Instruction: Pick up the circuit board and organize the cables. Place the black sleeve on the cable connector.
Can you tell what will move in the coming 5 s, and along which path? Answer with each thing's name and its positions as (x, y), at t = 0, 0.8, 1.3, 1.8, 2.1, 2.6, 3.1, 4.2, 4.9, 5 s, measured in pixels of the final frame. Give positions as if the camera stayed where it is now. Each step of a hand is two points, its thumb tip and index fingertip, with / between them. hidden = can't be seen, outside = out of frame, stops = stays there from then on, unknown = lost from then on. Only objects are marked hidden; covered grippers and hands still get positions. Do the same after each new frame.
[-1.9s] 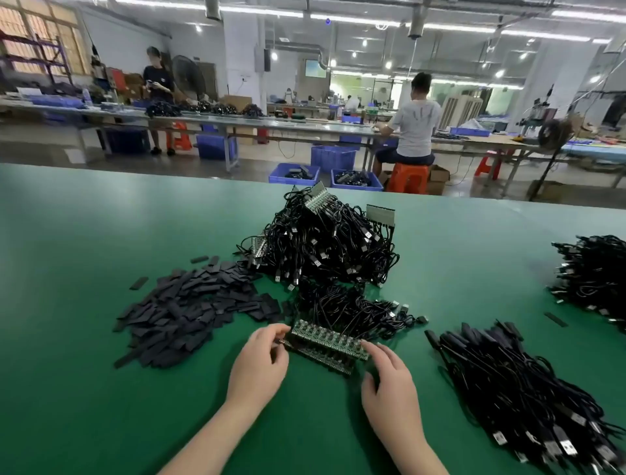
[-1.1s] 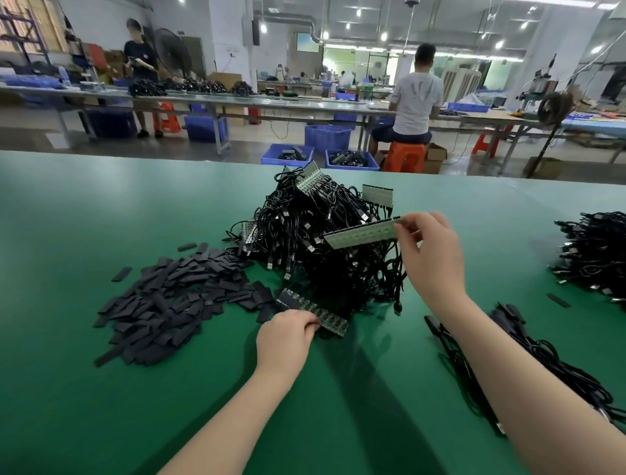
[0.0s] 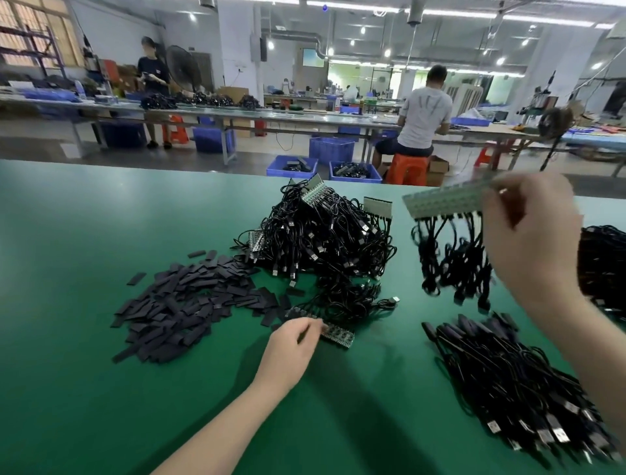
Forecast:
green circuit board strip with black USB cables: (450, 200) (271, 391) (320, 343) (310, 341) (309, 352) (305, 361) (299, 359) (303, 364) stops
black USB cable with small circuit board: hidden hidden hidden hidden hidden hidden (409, 373) (242, 408) (231, 412) (234, 407)
left hand: (319, 318)/(325, 323) (297, 371)/(305, 345) (329, 344)/(333, 334) (337, 343)/(336, 331) (336, 342)/(334, 332) (334, 344)/(333, 338) (334, 342)/(333, 333) (201, 317)/(212, 312) (322, 344)/(331, 330) (326, 352)/(336, 339)
right hand: (488, 190)/(487, 190) (326, 361)/(324, 356) (333, 346)/(335, 343) (340, 346)/(338, 339) (342, 343)/(341, 338) (344, 349)/(344, 353) (415, 288)/(414, 286) (317, 392)/(321, 396) (324, 364)/(325, 362) (325, 365)/(331, 358)

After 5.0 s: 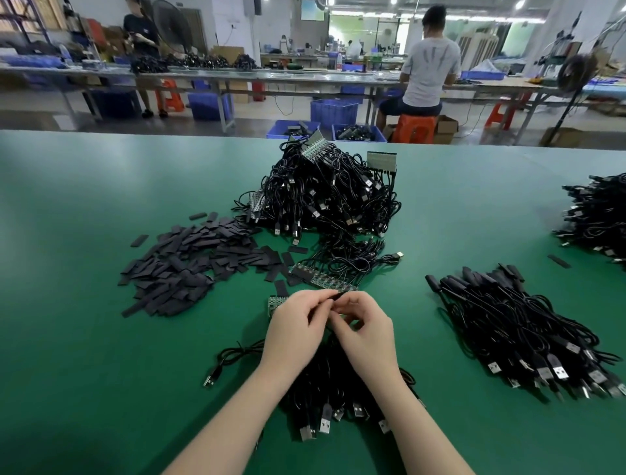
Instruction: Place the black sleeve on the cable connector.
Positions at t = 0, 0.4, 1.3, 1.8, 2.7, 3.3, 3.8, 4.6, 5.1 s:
black USB cable with small circuit board: (240, 353) (248, 336) (246, 334) (244, 333) (245, 334) (245, 333) (246, 330) (252, 332) (252, 332)
flat black sleeve: (337, 295) (348, 297) (359, 300) (357, 302) (348, 308) stops
left hand: (329, 301)/(338, 289) (336, 300)/(347, 283) (336, 321)/(337, 306) (327, 320)/(333, 303) (329, 312)/(332, 298) (330, 315)/(337, 301) (326, 323)/(333, 306) (327, 317)/(331, 306) (327, 315)/(329, 304)
right hand: (328, 314)/(333, 306) (346, 306)/(348, 296) (350, 304)/(352, 292) (348, 306)/(351, 299) (342, 313)/(350, 309) (337, 318)/(346, 310) (340, 315)/(344, 307) stops

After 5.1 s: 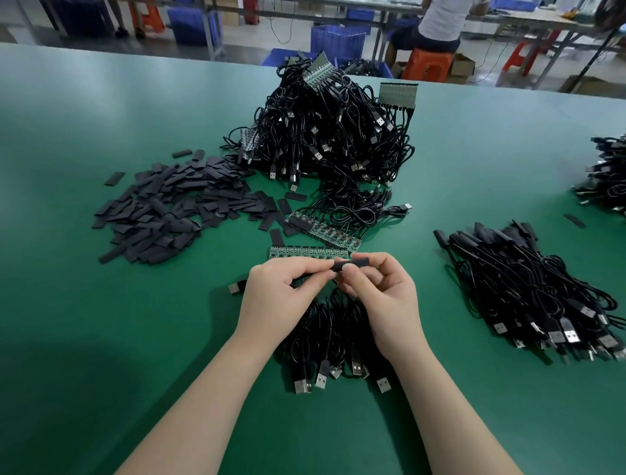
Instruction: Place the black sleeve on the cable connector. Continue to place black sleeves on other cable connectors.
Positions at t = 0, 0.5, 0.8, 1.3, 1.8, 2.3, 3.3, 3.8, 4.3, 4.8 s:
green circuit board strip with black USB cables: (309, 253) (309, 253) (309, 253) (309, 253) (315, 258) (312, 258) (299, 256) (300, 258) (303, 249) (308, 203)
black USB cable with small circuit board: (246, 286) (247, 288) (247, 289) (329, 278) (513, 221) hidden hidden hidden hidden hidden
flat black sleeve: (351, 263) (347, 259) (348, 258) (384, 245) (568, 134) hidden hidden hidden hidden hidden
black USB cable with small circuit board: hidden hidden hidden hidden hidden hidden hidden hidden (346, 285) (427, 236)
left hand: (329, 270)/(333, 258) (330, 272)/(335, 254) (323, 272)/(334, 249) (326, 282)/(336, 264) (306, 255)/(309, 226) (302, 262)/(300, 239) (307, 262)/(308, 250) (309, 261)/(314, 256) (321, 248)/(321, 245) (318, 208)/(323, 203)
right hand: (344, 267)/(350, 260) (339, 269)/(356, 231) (322, 273)/(319, 259) (365, 254)/(359, 252) (529, 183)/(517, 194) (388, 243)/(397, 243) (319, 257)/(323, 252) (324, 259)/(326, 257) (354, 242)/(355, 244) (557, 252)/(571, 261)

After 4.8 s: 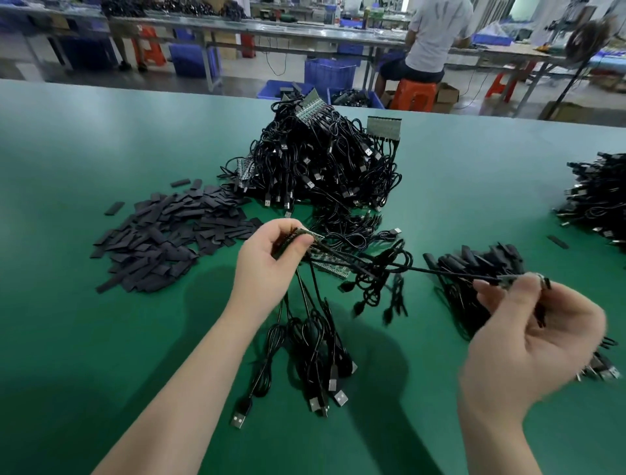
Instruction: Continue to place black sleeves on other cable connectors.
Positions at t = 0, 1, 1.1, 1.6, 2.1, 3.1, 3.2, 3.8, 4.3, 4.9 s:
green circuit board strip with black USB cables: (298, 236) (305, 249) (296, 259) stops
black USB cable with small circuit board: (406, 268) (438, 271) (411, 264) (260, 316) (256, 318) (264, 320) (264, 320) (248, 324) (238, 329) (246, 322)
flat black sleeve: hidden hidden hidden hidden hidden (307, 254) (339, 282) (353, 290) (338, 293) (347, 293)
left hand: (309, 237)/(313, 233) (315, 225)/(309, 199) (283, 218)/(279, 198) (189, 260)/(192, 249) (190, 250)/(189, 250) (303, 239)/(310, 228) (335, 267)/(342, 255) (338, 314)/(348, 283) (321, 298)/(334, 280) (337, 311)/(343, 283)
right hand: (530, 278)/(542, 287) (496, 205)/(503, 201) (482, 199)/(490, 186) (335, 291)/(336, 292) (330, 292)/(325, 292) (353, 287)/(353, 275) (343, 291)/(346, 281) (342, 297)/(348, 292) (339, 298)/(336, 291) (337, 299)/(340, 299)

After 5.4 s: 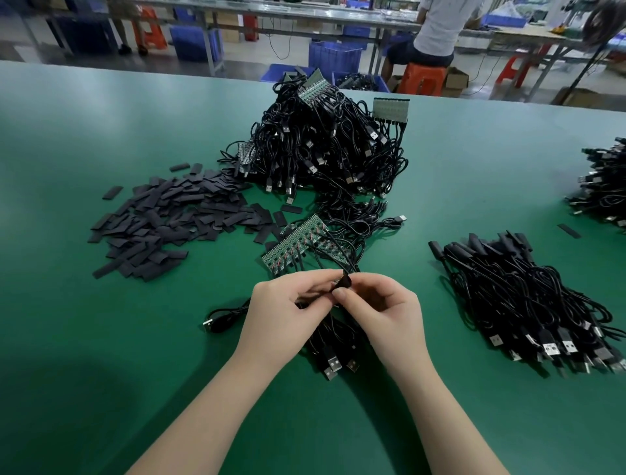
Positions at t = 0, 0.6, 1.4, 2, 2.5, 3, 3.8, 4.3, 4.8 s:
black USB cable with small circuit board: (241, 310) (241, 312) (235, 316) (237, 322) (231, 332) (232, 336) (237, 346) (276, 368) (280, 370)
flat black sleeve: (343, 282) (383, 269) (358, 281) stops
left hand: (327, 297)/(344, 264) (330, 296)/(332, 279) (328, 286)/(336, 272) (332, 293)/(344, 277) (337, 298)/(345, 261) (337, 297)/(343, 260) (336, 295)/(342, 277) stops
right hand: (332, 292)/(339, 283) (374, 269)/(380, 269) (347, 283)/(358, 276) (349, 286)/(358, 278) (352, 290)/(361, 281) (345, 295)/(354, 284) (345, 286)/(352, 279) (341, 288)/(346, 280) (339, 289)/(342, 279)

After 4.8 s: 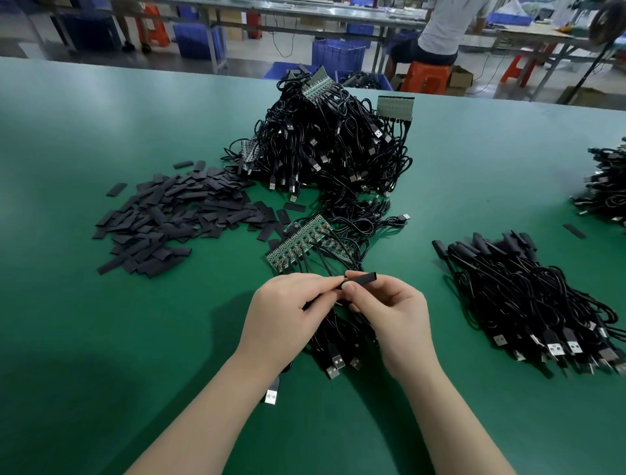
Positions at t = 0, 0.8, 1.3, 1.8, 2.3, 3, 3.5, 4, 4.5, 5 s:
right hand: (341, 287)/(344, 278) (343, 283)/(343, 280) (339, 286)/(338, 281) (345, 283)/(352, 270) (344, 284)/(348, 267) (357, 285)/(359, 262) (355, 284)/(351, 274) (349, 285)/(348, 272) (345, 284)/(343, 281) (340, 287)/(337, 278)

